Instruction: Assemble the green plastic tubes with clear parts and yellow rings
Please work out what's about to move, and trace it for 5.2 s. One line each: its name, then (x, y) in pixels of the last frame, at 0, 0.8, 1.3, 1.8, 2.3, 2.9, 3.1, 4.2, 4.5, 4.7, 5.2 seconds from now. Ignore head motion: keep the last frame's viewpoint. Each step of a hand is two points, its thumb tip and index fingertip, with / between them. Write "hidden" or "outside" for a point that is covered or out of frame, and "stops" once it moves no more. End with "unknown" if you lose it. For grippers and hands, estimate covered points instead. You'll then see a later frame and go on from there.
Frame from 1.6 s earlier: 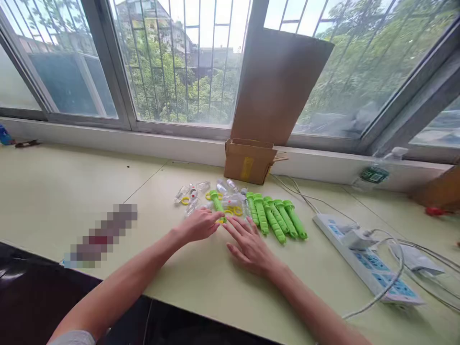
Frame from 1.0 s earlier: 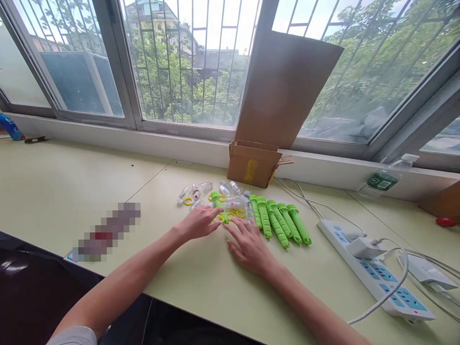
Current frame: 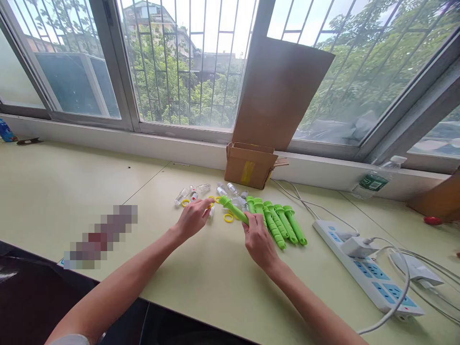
green plastic tube: (236, 212) (234, 224) (235, 225) (234, 224) (234, 226) (234, 225) (234, 226) (241, 242) stops
yellow ring: (212, 200) (212, 204) (216, 209) (216, 211) (214, 212) (215, 210) (216, 211) (227, 225) stops
left hand: (209, 211)/(215, 205) (214, 206)/(213, 200) (214, 208)/(213, 203) (217, 210)/(216, 208) (216, 211)/(216, 209) (220, 217)/(222, 209) (221, 220)/(223, 209) (231, 235)/(230, 225) (231, 238)/(225, 229) (231, 237)/(225, 230) (232, 235)/(233, 224)
right hand: (246, 225)/(243, 213) (246, 236)/(239, 224) (245, 237)/(239, 224) (245, 237)/(239, 225) (245, 238)/(239, 225) (245, 238)/(237, 220) (243, 239)/(237, 222) (237, 242)/(230, 219) (237, 242)/(229, 220) (237, 243)/(228, 220) (238, 241)/(232, 218)

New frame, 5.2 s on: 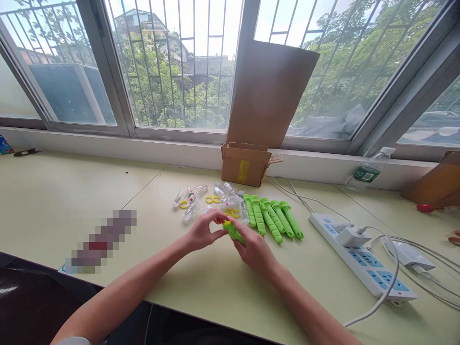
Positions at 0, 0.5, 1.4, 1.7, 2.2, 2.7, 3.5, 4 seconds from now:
green plastic tube: (239, 239) (239, 239) (243, 237) (244, 238) (243, 244) (245, 248) (243, 244) (244, 241)

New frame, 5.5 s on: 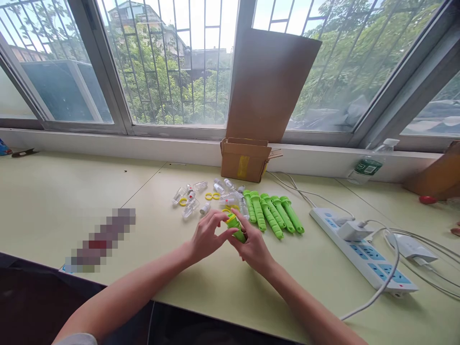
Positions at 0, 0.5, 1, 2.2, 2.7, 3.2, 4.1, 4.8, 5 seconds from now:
yellow ring: (231, 219) (233, 218) (233, 217) (233, 216) (233, 217) (232, 218) (229, 212) stops
left hand: (234, 231)/(228, 222) (235, 229)/(229, 220) (235, 228)/(228, 219) (232, 228)/(227, 220) (233, 227)/(227, 221) (235, 226)/(227, 222) (230, 222)/(223, 216) stops
right hand: (230, 235)/(232, 210) (231, 233)/(233, 210) (232, 233)/(231, 212) (233, 235)/(227, 225) (230, 233)/(235, 238) (231, 231)/(237, 241) (231, 232)/(235, 236) (229, 231)/(228, 231) (230, 231)/(229, 223)

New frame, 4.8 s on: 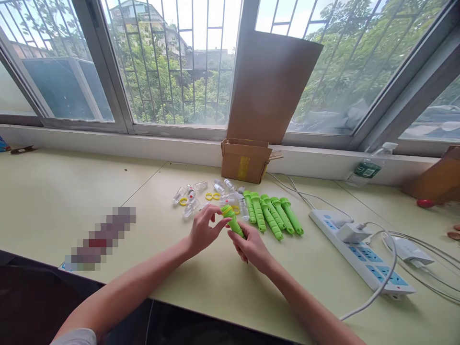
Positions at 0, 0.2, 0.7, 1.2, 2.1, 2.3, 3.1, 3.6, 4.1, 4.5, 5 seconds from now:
right hand: (229, 232)/(227, 231) (229, 231)/(229, 223) (231, 231)/(228, 226) (234, 230)/(231, 231) (229, 233)/(230, 233) (229, 233)/(230, 236) (229, 233)/(228, 235) (230, 231)/(232, 236) (232, 231)/(234, 237) (229, 229)/(233, 239) (231, 228)/(229, 231)

